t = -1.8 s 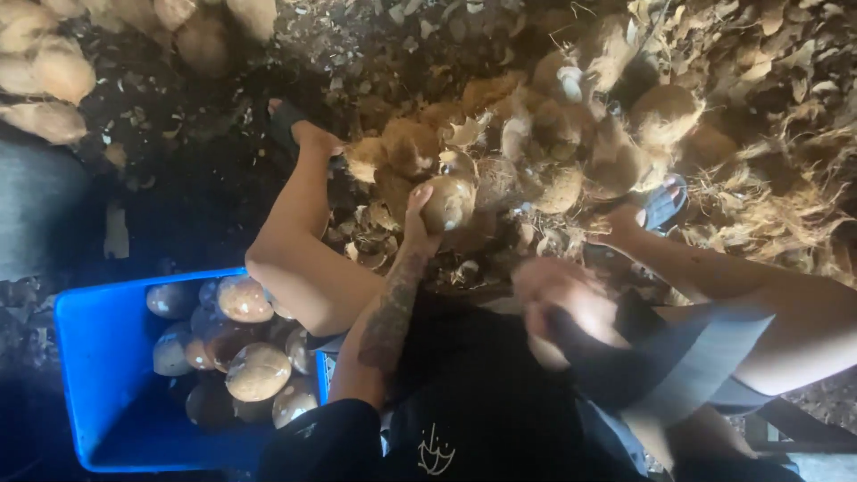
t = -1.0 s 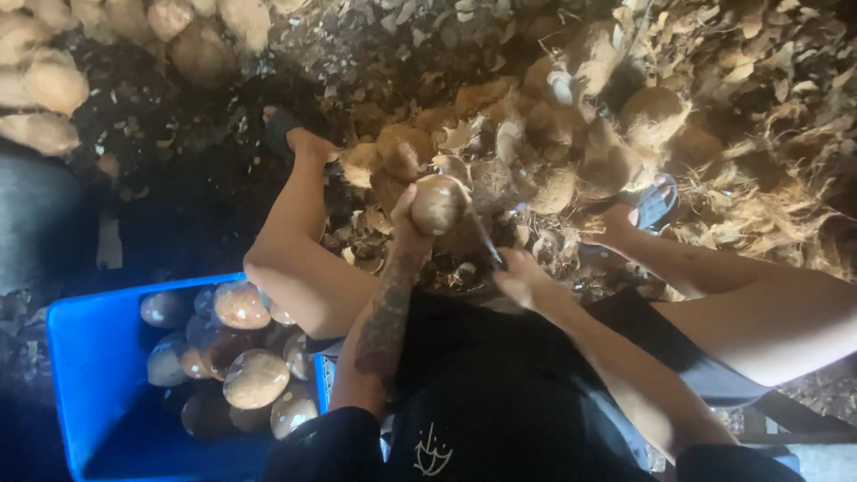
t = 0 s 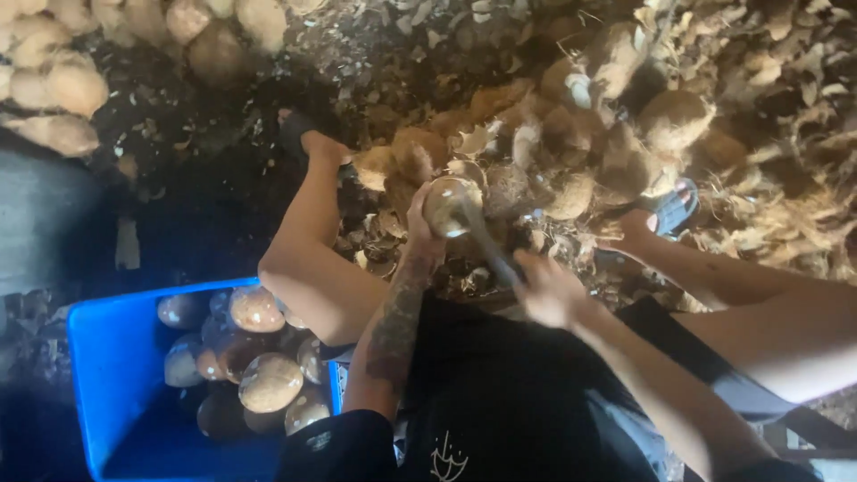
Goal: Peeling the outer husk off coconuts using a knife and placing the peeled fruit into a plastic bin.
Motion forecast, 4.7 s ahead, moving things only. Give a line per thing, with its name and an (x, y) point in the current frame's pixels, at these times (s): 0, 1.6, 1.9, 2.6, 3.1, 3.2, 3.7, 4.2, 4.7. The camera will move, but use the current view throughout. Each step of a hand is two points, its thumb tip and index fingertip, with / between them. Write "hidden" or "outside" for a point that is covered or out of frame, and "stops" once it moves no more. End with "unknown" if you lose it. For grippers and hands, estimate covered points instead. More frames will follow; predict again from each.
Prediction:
brown shelled coconut: (449, 205) (452, 211) (455, 209) (444, 217) (443, 210) (443, 212) (453, 214) (470, 230) (482, 233)
large curved knife: (487, 244) (556, 286) (492, 232) (579, 203) (519, 210) (525, 235) (488, 233) (518, 216) (520, 209)
left hand: (430, 183)/(441, 184) (440, 180)/(435, 198) (442, 191)/(456, 180) (416, 190)/(436, 192) (424, 190)/(431, 183) (423, 196)/(425, 192) (429, 190)/(449, 186) (446, 189)/(470, 190) (474, 203)/(489, 197)
right hand: (525, 300)/(517, 271) (542, 286)/(526, 290) (503, 291)/(503, 285) (527, 273)/(535, 281) (516, 268)/(520, 259) (514, 265)/(515, 257) (491, 261)/(505, 254) (521, 233)/(528, 242) (519, 231)/(530, 243)

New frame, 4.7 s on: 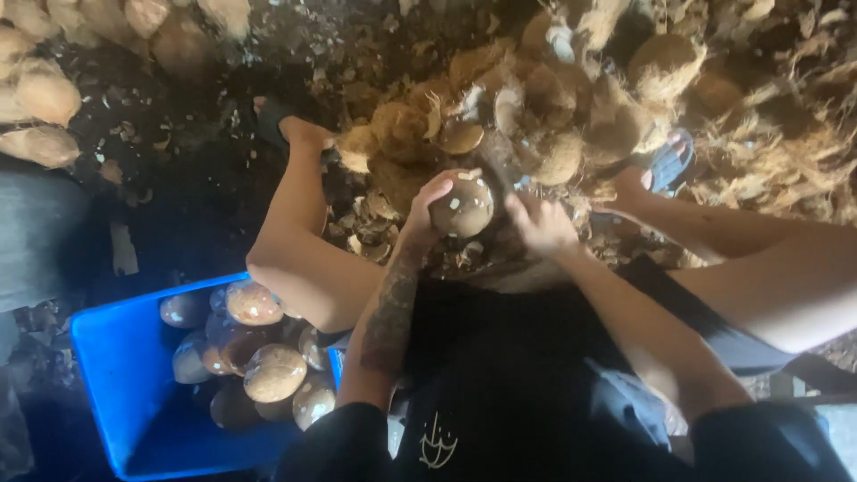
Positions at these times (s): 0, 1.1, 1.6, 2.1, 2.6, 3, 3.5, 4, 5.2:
brown shelled coconut: (463, 206) (463, 206) (465, 200) (461, 192) (465, 194) (466, 196) (460, 192) (459, 185) (479, 196)
large curved knife: (502, 177) (483, 197) (474, 192) (476, 182) (471, 197) (484, 184) (469, 181) (469, 162) (507, 159)
left hand: (452, 176)/(468, 168) (469, 198)/(468, 168) (465, 201)/(471, 174) (480, 217)/(477, 171) (471, 204)/(468, 179) (492, 222)/(482, 171) (479, 206)/(468, 170) (486, 203)/(469, 165) (501, 229)/(484, 172)
right hand: (502, 200)/(517, 211) (494, 224)/(510, 218) (483, 217)/(491, 164) (479, 198)/(483, 175) (477, 222)/(484, 180) (492, 213)/(491, 175) (478, 211)/(480, 174) (468, 188)/(476, 160) (509, 181)/(513, 170)

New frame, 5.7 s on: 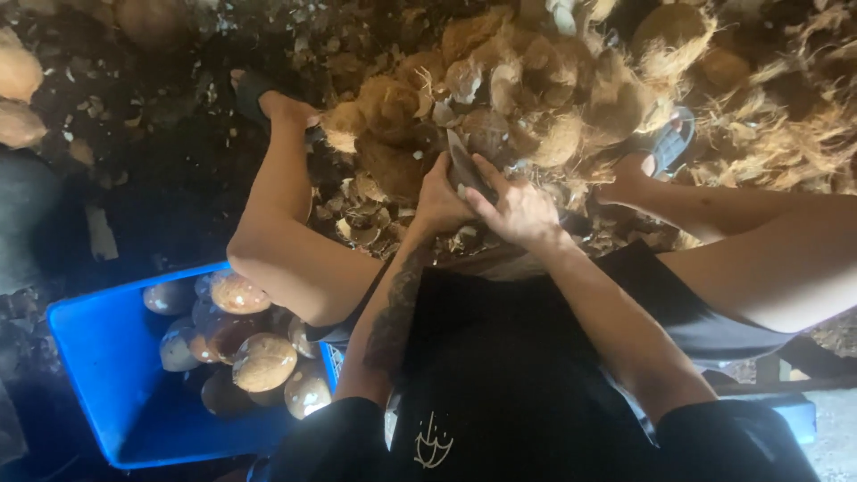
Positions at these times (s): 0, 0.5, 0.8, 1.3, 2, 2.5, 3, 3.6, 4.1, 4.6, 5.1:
brown shelled coconut: (462, 183) (461, 178) (462, 190) (459, 179) (456, 187) (457, 184) (466, 187) (457, 179) (445, 195) (451, 201) (461, 190)
large curved knife: (466, 166) (493, 141) (466, 175) (487, 171) (469, 181) (482, 170) (512, 139) (494, 158) (458, 158) (461, 187) (478, 172)
left hand: (493, 205)/(468, 161) (468, 198)/(462, 135) (463, 178)/(466, 161) (469, 185)/(462, 145) (455, 190)/(462, 156) (466, 194)/(469, 153) (457, 211)/(468, 154) (438, 159)/(454, 154) (428, 181)/(463, 153) (441, 172)/(464, 164) (457, 181)/(471, 168)
right hand: (467, 195)/(476, 161) (512, 170)/(506, 177) (475, 202)/(474, 179) (503, 196)/(509, 189) (488, 218)/(502, 214) (501, 206)/(509, 205) (518, 160)/(529, 176) (515, 194)/(512, 192) (484, 195)/(481, 184) (478, 219)/(476, 187) (490, 199)/(494, 161)

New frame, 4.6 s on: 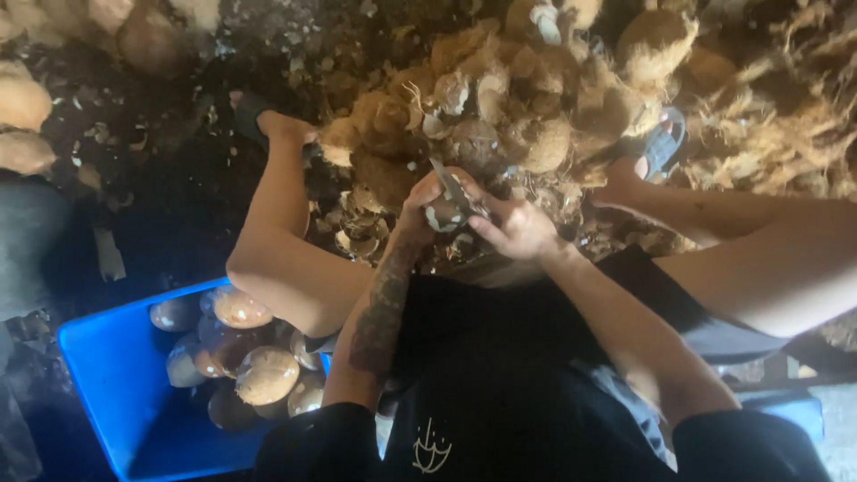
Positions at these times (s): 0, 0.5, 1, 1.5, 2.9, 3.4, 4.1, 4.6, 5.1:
brown shelled coconut: (447, 206) (456, 196) (469, 200) (460, 209) (474, 209) (471, 199) (468, 193) (458, 187) (464, 191)
large curved knife: (457, 193) (473, 178) (500, 157) (505, 148) (513, 154) (503, 151) (488, 168) (454, 171) (475, 176)
left hand: (437, 178)/(459, 170) (452, 188)/(467, 175) (463, 216)/(476, 162) (446, 234)/(468, 161) (490, 239)/(483, 172) (487, 228)/(469, 168) (487, 225)/(468, 170) (494, 216)/(464, 167) (481, 213)/(455, 169)
right hand: (473, 224)/(471, 193) (485, 204)/(489, 168) (509, 187)/(512, 196) (522, 162)/(519, 178) (507, 164)/(517, 180) (496, 177)/(512, 185) (500, 196)/(500, 166) (475, 201)/(472, 175) (482, 223)/(488, 206)

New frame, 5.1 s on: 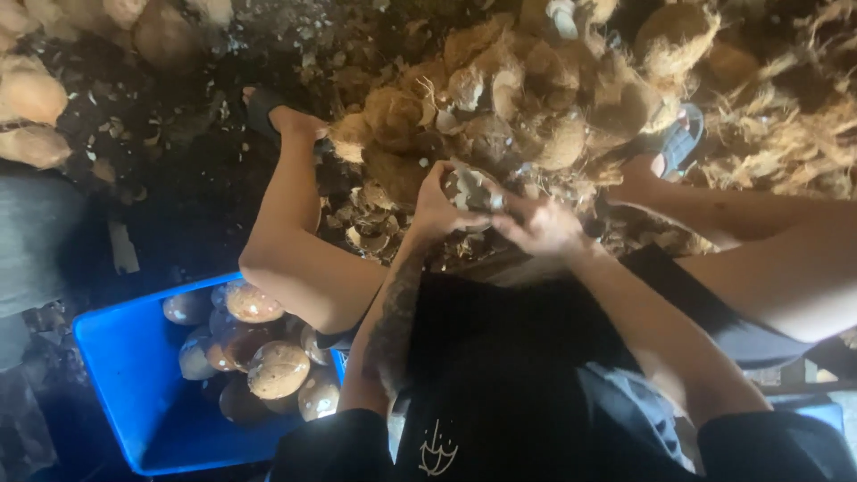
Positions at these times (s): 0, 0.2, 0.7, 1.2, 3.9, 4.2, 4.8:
brown shelled coconut: (471, 194) (466, 196) (467, 191) (461, 197) (456, 203) (457, 198) (462, 194)
large curved knife: (482, 179) (470, 178) (475, 167) (491, 180) (490, 187) (463, 177) (457, 195)
left hand: (488, 216)/(462, 172) (495, 218)/(467, 173) (494, 214)/(467, 165) (450, 172)/(465, 158) (440, 181)/(461, 175) (452, 183)/(452, 163) (461, 197)/(462, 169)
right hand: (490, 227)/(495, 209) (485, 210)/(492, 189) (475, 179)/(482, 180) (502, 199)/(498, 202) (492, 217)/(495, 202) (475, 211)/(478, 182) (470, 233)/(468, 195)

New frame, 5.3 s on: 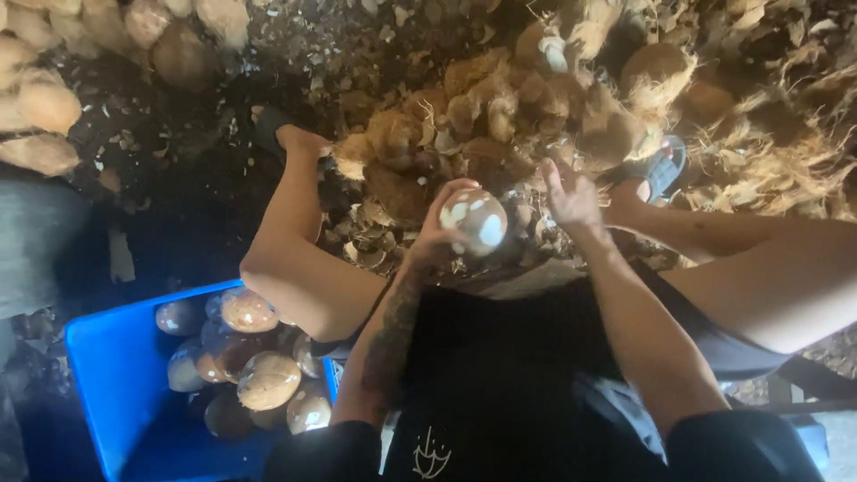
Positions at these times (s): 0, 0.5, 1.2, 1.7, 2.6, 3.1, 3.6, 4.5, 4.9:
brown shelled coconut: (473, 222) (463, 212) (464, 210) (478, 212) (470, 209) (470, 204) (472, 204) (470, 212) (467, 203)
large curved knife: (533, 169) (466, 189) (465, 201) (512, 167) (476, 186) (479, 182) (530, 163) (474, 193) (476, 184)
left hand: (472, 244)/(478, 176) (474, 216)/(473, 188) (479, 217)/(466, 180) (465, 208)/(487, 173) (462, 206)/(474, 184) (491, 216)/(476, 183) (439, 207)/(483, 164) (484, 212)/(482, 194) (494, 222)/(480, 185)
right hand: (555, 171)/(543, 174) (479, 218)/(481, 193) (473, 231)/(480, 205) (527, 189)/(547, 231) (493, 218)/(500, 209) (485, 212)/(488, 181) (529, 195)/(533, 182) (486, 227)/(482, 190) (486, 211)/(486, 187)

